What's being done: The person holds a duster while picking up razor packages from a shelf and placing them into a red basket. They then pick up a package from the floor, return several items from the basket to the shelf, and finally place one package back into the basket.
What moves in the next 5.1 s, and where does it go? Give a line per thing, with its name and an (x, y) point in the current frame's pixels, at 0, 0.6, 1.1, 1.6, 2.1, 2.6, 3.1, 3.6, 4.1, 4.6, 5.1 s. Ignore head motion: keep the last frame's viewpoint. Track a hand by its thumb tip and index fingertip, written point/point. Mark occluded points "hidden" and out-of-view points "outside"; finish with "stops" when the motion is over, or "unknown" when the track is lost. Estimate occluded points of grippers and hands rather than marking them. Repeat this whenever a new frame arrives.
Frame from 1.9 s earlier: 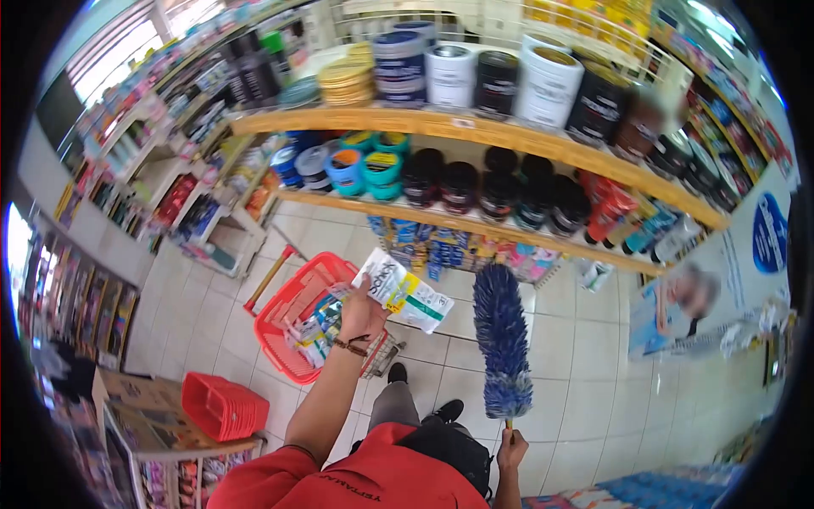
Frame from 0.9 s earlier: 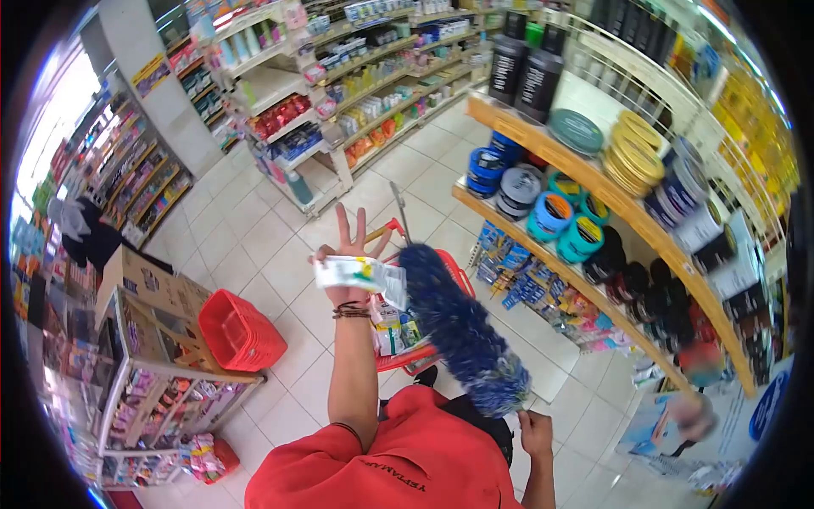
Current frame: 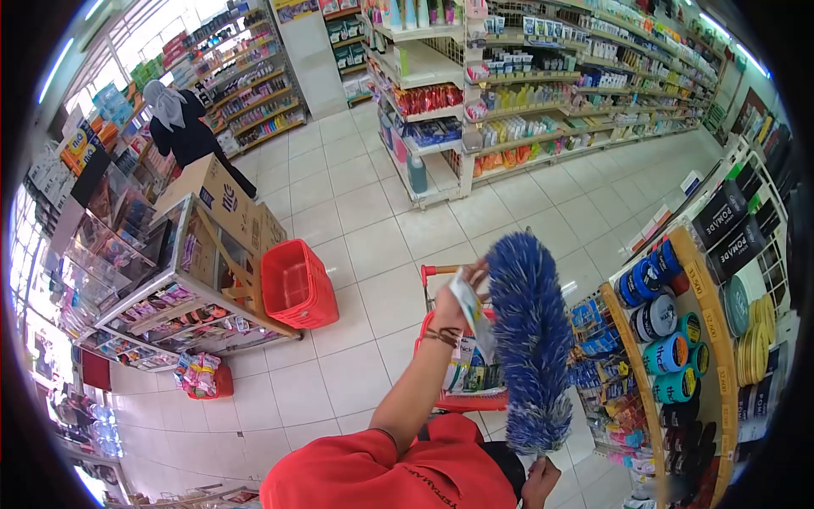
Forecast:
blue feather duster: (532, 341) (569, 373) (531, 407) (515, 420) (560, 429) (535, 484) (495, 492) (495, 488) (503, 487) (529, 489) (540, 473)
white Schick razor package: (472, 312) (524, 334) (502, 357) (474, 386) (523, 457) (555, 445) (625, 506) (641, 494) (647, 491) hidden hidden
white Schick razor package: hidden hidden hidden hidden hidden hidden hidden hidden hidden (466, 368) (503, 339)
left hand: (464, 267)/(482, 266) (505, 294)/(521, 295) (512, 365)/(526, 360) (465, 394)/(488, 384) (540, 420)/(555, 411) (582, 413)/(578, 424) (633, 496)/(629, 495) (654, 484)/(652, 479) (615, 472)/(618, 470) (465, 349)/(463, 339) (498, 344)/(500, 334)
right hand: (541, 458)/(533, 468) (563, 483)/(557, 491) (557, 490)/(551, 497) (553, 498)/(551, 502) outside outside outside outside outside outside outside

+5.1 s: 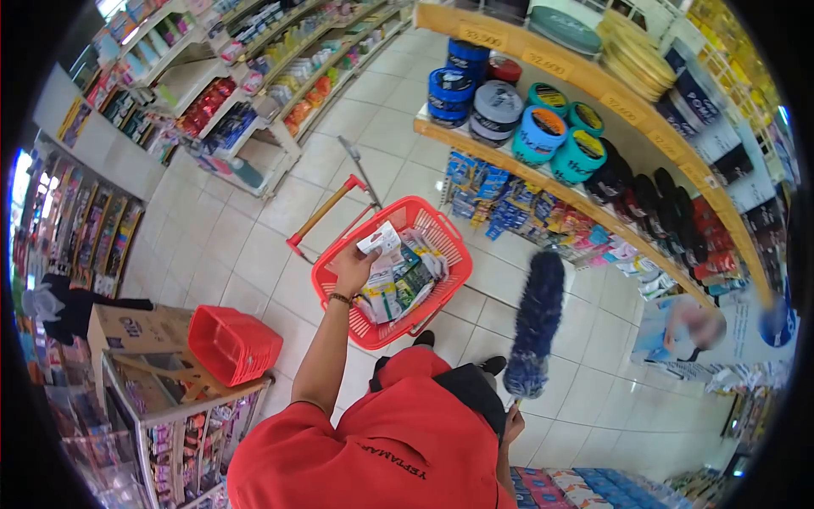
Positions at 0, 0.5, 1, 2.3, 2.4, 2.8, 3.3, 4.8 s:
blue feather duster: (535, 326) (506, 316) (425, 291) (509, 335) (507, 316) (466, 269) (423, 262) (516, 323)
white Schick razor package: (382, 244) (413, 245) (343, 263) (396, 201) (402, 220) (417, 256) (396, 296) (474, 295)
left hand: (380, 251)/(377, 242) (376, 240)/(389, 228) (325, 227)/(329, 223) (356, 197)/(383, 179) (356, 199)/(383, 184) (395, 225)/(421, 222) (367, 202)/(387, 192) (508, 280)/(520, 279)
right hand: (514, 403)/(505, 415) (511, 394)/(511, 405) (495, 380)/(499, 390) (519, 411)/(515, 423) (519, 404)/(515, 416) (506, 366)/(506, 376) (504, 361)/(505, 373) (544, 407)/(535, 412)

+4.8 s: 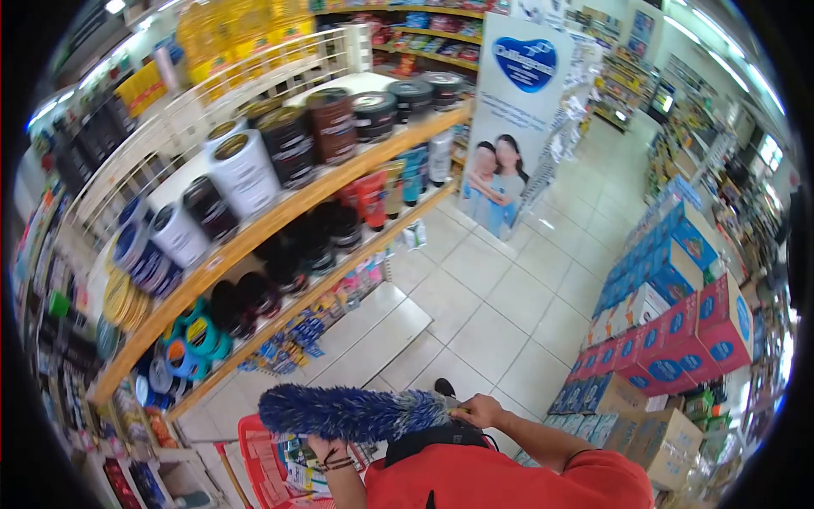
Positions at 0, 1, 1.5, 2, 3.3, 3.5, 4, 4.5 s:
blue feather duster: (356, 414) (407, 352) (417, 377) (434, 400) (473, 361) (474, 369) (330, 405) (313, 387)
white Schick razor package: (305, 445) (388, 387) (387, 369) (393, 251) hidden hidden hidden hidden
white Schick razor package: hidden hidden hidden hidden (305, 476) (309, 477) (287, 468) (263, 474)
left hand: (307, 413)/(313, 401) (373, 385)/(379, 379) (368, 370)/(376, 362) (382, 244)/(385, 242) (299, 474)/(292, 479) (299, 479)/(293, 486) (276, 474)/(286, 475) (249, 488)/(250, 475)
right hand: (452, 413)/(459, 416) (473, 381)/(480, 389) (458, 425)/(460, 434) (460, 432)/(466, 446) (485, 377)/(493, 396) (490, 386)/(496, 405) (415, 422)/(431, 423) (403, 397)/(421, 399)

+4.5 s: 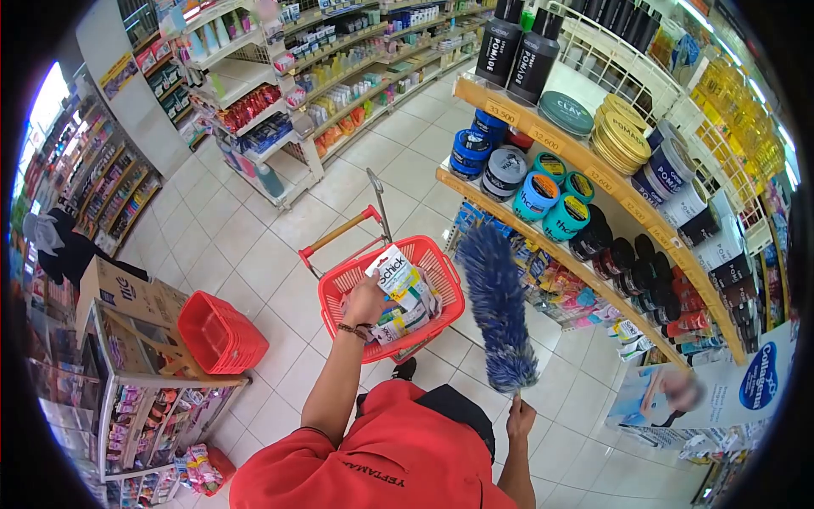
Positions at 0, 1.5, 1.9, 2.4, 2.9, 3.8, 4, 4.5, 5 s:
blue feather duster: (499, 309) (471, 304) (454, 323) (423, 311) (427, 319) (407, 299) (453, 311) (454, 335) (443, 326)
white Schick razor package: (399, 282) (392, 288) (342, 277) (338, 284) (341, 267) (331, 277) (352, 278) (315, 267) (322, 257)
left hand: (376, 270)/(389, 267) (377, 281)/(382, 268) (288, 255)/(298, 262) (309, 247)/(316, 256) (315, 242)/(321, 242) (333, 249)/(352, 233) (310, 246)/(315, 229) (284, 238)/(290, 240) (293, 239)/(293, 244)
right hand: (516, 396)/(512, 410) (517, 387)/(515, 403) (514, 387)/(521, 400) (509, 384)/(515, 395) (506, 397)/(512, 403) (506, 378)/(520, 385) (525, 388)/(534, 396) (522, 396)/(533, 404) (515, 392)/(524, 400)

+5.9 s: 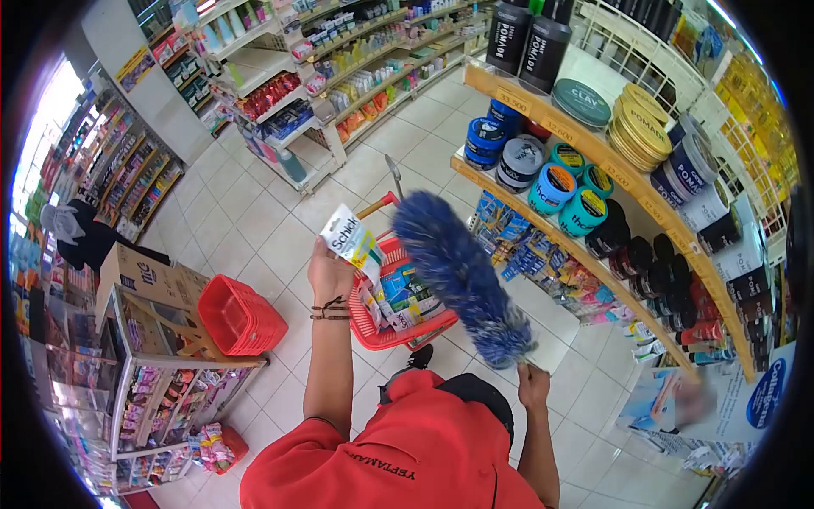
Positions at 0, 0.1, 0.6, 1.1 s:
blue feather duster: (460, 277) (415, 279) (444, 289) (504, 325)
white Schick razor package: (355, 244) (355, 241) (358, 224) (470, 276)
left hand: (317, 238)/(334, 228) (339, 235)/(356, 229) (337, 225)/(351, 211) (453, 257)/(464, 256)
right hand: (517, 364)/(521, 374) (509, 349)/(518, 362) (504, 367)/(508, 379) (517, 419)/(514, 430)

